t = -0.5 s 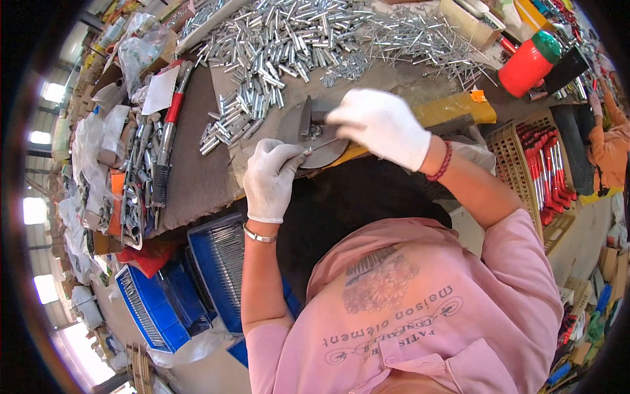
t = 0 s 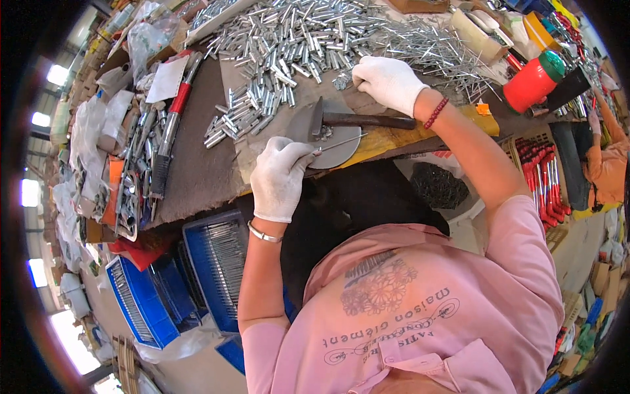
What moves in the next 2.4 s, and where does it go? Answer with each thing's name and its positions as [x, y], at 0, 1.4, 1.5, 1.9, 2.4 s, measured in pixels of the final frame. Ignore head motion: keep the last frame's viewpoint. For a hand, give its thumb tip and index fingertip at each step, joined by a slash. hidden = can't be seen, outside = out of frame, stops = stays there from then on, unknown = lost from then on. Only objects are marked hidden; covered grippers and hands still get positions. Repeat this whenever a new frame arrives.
hammer with dark handle: [333, 118] [329, 117] [332, 115] [327, 132] [329, 140]
left hand: [309, 157]/[309, 151] [311, 152]/[310, 147] [312, 151]/[311, 147] [310, 150]/[307, 146] [302, 145]/[303, 140]
right hand: [362, 85]/[364, 84] [351, 123]/[342, 110] [359, 120]/[350, 105] [364, 143]/[340, 128] [367, 151]/[343, 137]

